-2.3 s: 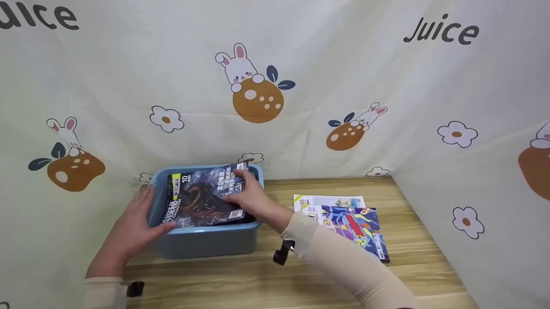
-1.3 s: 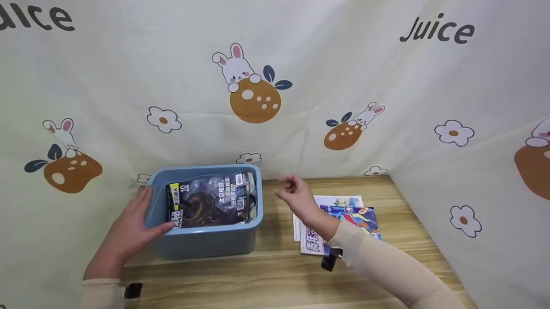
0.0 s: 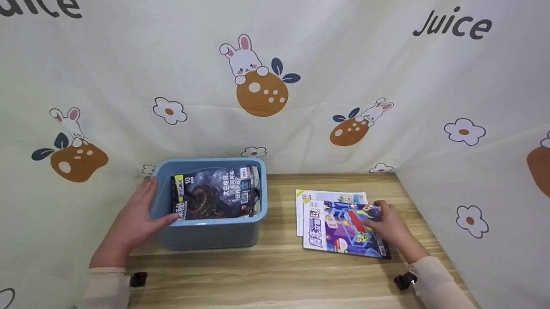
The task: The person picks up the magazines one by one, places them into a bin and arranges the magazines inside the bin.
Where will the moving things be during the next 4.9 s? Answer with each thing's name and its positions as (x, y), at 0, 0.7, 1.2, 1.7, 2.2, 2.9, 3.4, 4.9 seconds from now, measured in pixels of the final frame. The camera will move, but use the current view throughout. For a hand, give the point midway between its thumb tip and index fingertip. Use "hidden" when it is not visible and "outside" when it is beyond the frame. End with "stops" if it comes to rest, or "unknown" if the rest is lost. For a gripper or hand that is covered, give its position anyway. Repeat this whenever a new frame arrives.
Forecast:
colorful purple and blue magazine: (344, 228) (344, 229) (344, 228) (344, 227) (345, 223) (343, 214) (342, 207) (332, 188)
right hand: (364, 214) (367, 225) (364, 225) (364, 225) (364, 220) (365, 210) (366, 205) (357, 186)

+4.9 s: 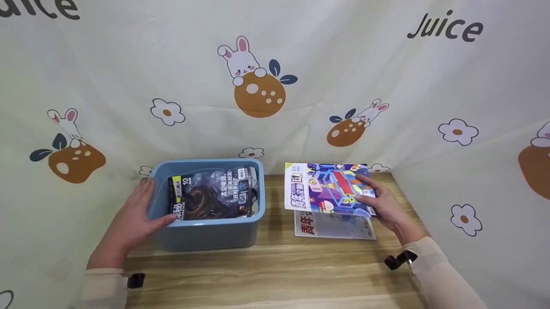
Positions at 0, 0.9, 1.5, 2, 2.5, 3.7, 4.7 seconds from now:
colorful purple and blue magazine: (329, 188) (304, 180) (281, 177) (260, 176) (243, 176) (212, 185) (203, 190)
right hand: (353, 186) (329, 176) (306, 174) (286, 171) (268, 170) (236, 176) (224, 181)

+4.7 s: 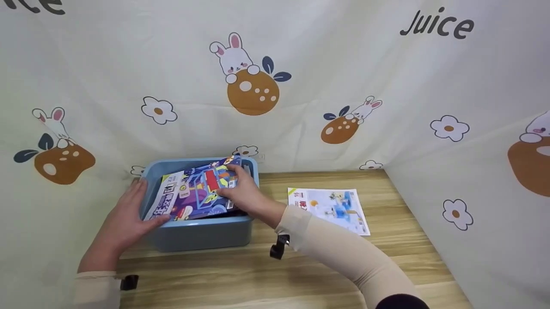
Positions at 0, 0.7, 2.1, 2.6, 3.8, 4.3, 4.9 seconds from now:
colorful purple and blue magazine: (197, 190) (203, 195) (207, 199) stops
right hand: (218, 180) (216, 180) (261, 177) (306, 190) (340, 205) (342, 209) (341, 215)

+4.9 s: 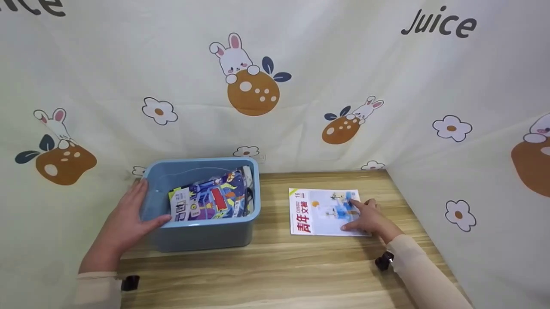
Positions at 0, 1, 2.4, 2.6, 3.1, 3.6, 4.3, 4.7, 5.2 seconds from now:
white magazine with red title: (327, 212) (328, 211) (325, 210) (325, 208) (324, 200) (320, 191) (315, 179) (312, 175) (297, 171)
right hand: (343, 216) (347, 214) (344, 208) (344, 205) (344, 199) (342, 191) (339, 180) (335, 175) (321, 171)

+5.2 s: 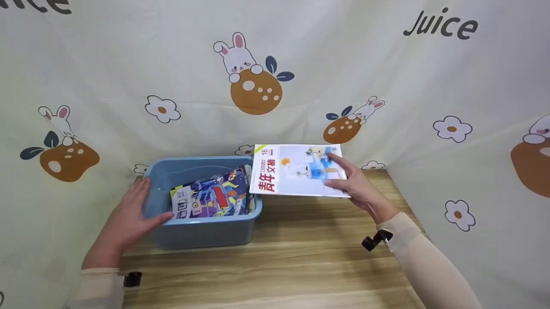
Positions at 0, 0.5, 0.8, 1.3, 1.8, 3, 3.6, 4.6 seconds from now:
white magazine with red title: (299, 170) (283, 168) (272, 170) (251, 171) (235, 172) (211, 177) (205, 187) (203, 198)
right hand: (322, 170) (307, 167) (296, 167) (275, 168) (259, 167) (235, 172) (227, 178) (219, 179)

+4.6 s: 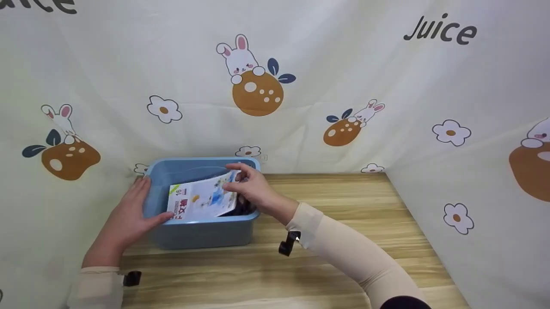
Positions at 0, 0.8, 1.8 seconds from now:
left hand: (158, 197) (160, 197) (192, 182)
right hand: (220, 179) (245, 178) (309, 176)

